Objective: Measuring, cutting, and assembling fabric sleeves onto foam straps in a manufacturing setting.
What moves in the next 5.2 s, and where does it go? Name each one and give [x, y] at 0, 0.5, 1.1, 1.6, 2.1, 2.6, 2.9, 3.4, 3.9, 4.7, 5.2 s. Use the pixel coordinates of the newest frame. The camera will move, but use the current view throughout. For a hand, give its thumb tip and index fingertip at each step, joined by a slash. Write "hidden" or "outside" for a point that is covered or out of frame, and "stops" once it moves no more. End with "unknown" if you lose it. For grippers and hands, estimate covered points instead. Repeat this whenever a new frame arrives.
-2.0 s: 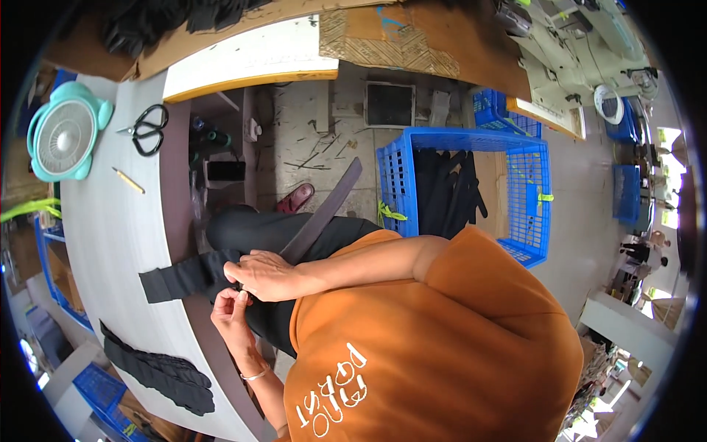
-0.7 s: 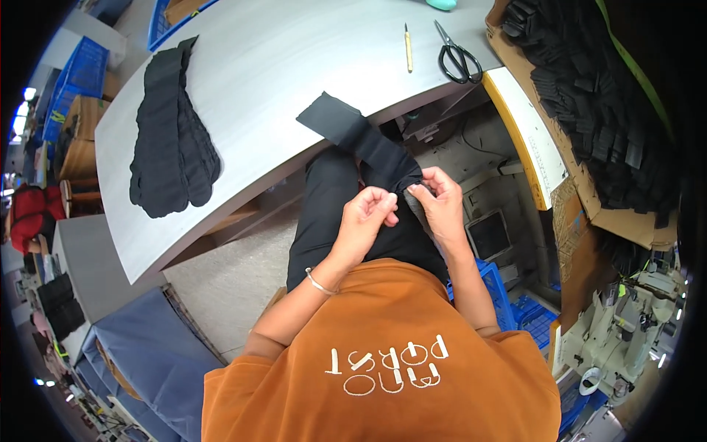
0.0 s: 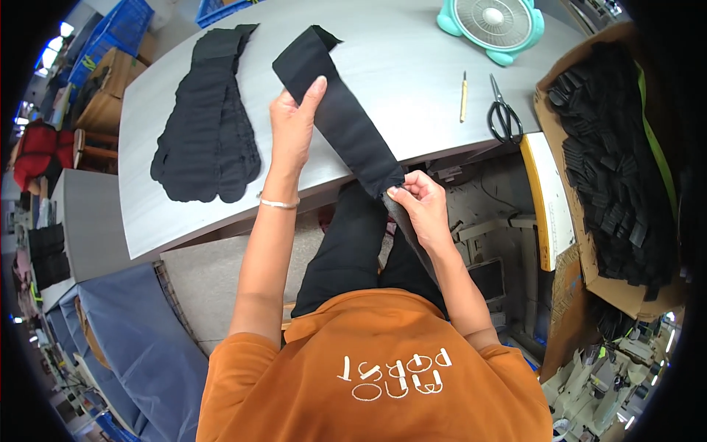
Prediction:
black fabric sleeve: [337, 114] [343, 122] [353, 120] [340, 135] [340, 126] [336, 131] [337, 131] [330, 135] [322, 132] [322, 134] [331, 137]
gray foam strap: [413, 238] [403, 236] [395, 247] [432, 277] [419, 250] [417, 251] [382, 211] [420, 257] [432, 263] [427, 266] [423, 267]
left hand: [324, 84]/[325, 80] [367, 187]/[394, 195] [395, 193]/[404, 190] [383, 198]/[392, 201] [376, 183]/[391, 187] [370, 184]/[384, 189] [363, 179]/[386, 185] [372, 184]/[385, 185] [376, 181]/[385, 185] [375, 183]/[381, 192] [367, 177]/[380, 183]
right hand: [391, 191]/[397, 189] [386, 200]/[392, 197] [400, 204]/[406, 207] [382, 204]/[391, 196] [377, 192]/[384, 184] [385, 189]/[391, 187] [383, 190]/[389, 187] [379, 197]/[385, 198] [375, 187]/[382, 190] [382, 189]/[387, 195] [381, 227]/[385, 206]

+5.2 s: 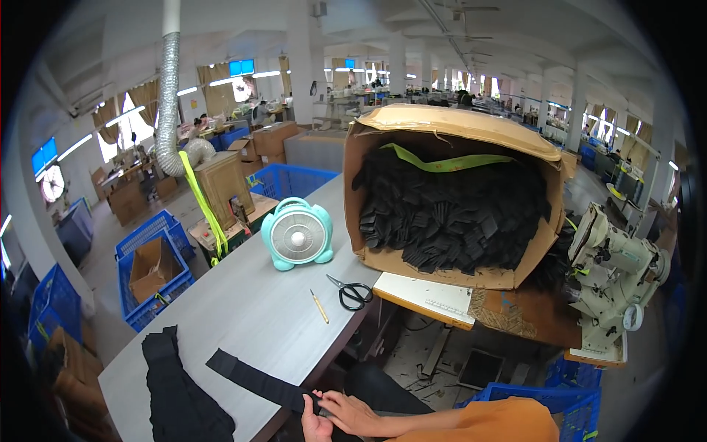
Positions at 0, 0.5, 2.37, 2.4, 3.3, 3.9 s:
gray foam strap: [381, 414] [373, 411] [375, 406] [371, 404] [334, 406] [337, 407]

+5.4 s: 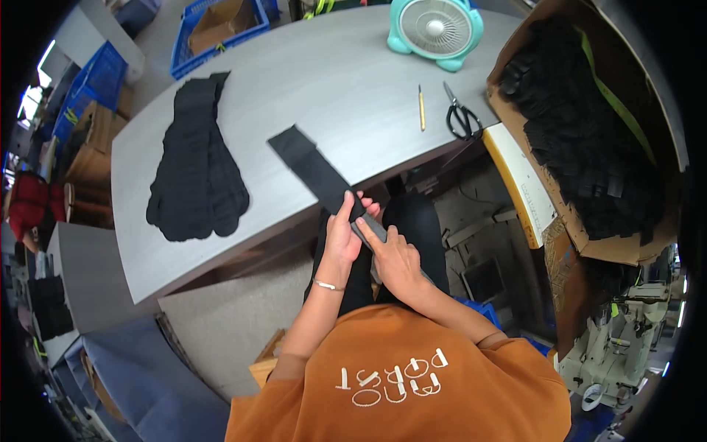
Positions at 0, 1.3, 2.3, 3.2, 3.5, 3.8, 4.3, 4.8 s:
black fabric sleeve: [316, 173] [313, 178] [319, 178] [317, 172] [317, 182] [320, 174] [361, 184] [347, 179]
gray foam strap: [372, 229] [366, 230] [366, 234] [385, 241] [363, 232] [357, 224] [382, 258] [374, 260]
left hand: [347, 193]/[360, 196] [342, 201]/[358, 202] [350, 204]/[361, 203] [343, 192]/[351, 196] [340, 202]/[350, 206] [350, 203]/[360, 205] [381, 213]/[390, 216] [369, 217]/[381, 221]
right hand: [382, 250]/[363, 224] [377, 250]/[357, 221] [371, 250]/[359, 226] [350, 221]/[352, 216] [361, 239]/[353, 220] [357, 237]/[356, 214] [365, 144]/[363, 149] [325, 127]/[332, 136]

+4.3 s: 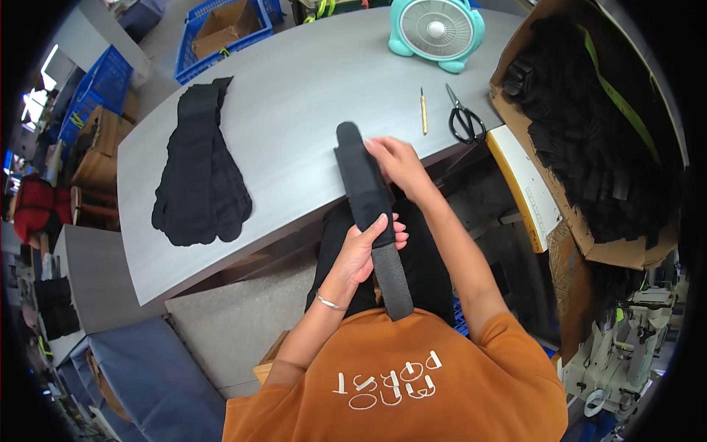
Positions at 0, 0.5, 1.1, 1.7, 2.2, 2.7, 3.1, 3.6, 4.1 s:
black fabric sleeve: [365, 186] [352, 180] [356, 191] [350, 195] stops
gray foam strap: [386, 260] [378, 261] [377, 275] [372, 278] [364, 276] [372, 272] [379, 274] stops
left hand: [385, 214]/[394, 217] [373, 218]/[385, 222] [374, 237]/[386, 241] [371, 241]/[383, 243] [325, 232]/[374, 229] [356, 213]/[376, 218] [366, 235]/[390, 242] [363, 212]/[383, 218] [370, 222]/[388, 226]
right hand: [368, 145]/[367, 150] [329, 128]/[336, 137] [334, 126]/[345, 141] [329, 128]/[345, 142] [326, 129]/[344, 140] [322, 128]/[340, 135] [320, 120]/[338, 128] [315, 119]/[334, 126] [317, 115]/[333, 124]

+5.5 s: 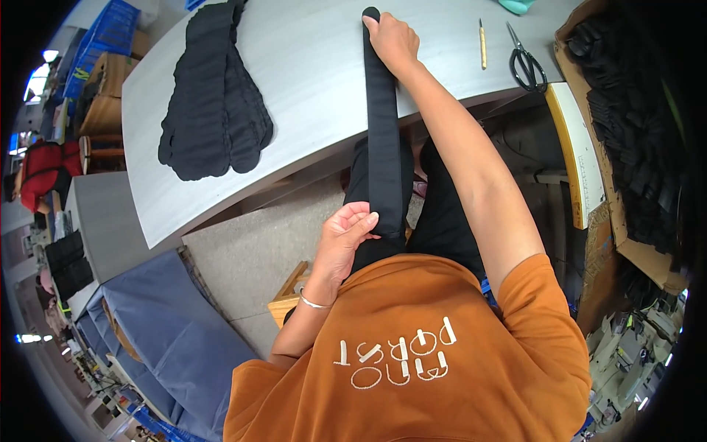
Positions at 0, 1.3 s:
left hand: [372, 216]/[372, 207] [402, 136]/[408, 135]
right hand: [363, 19]/[383, 33] [413, 205]/[413, 212]

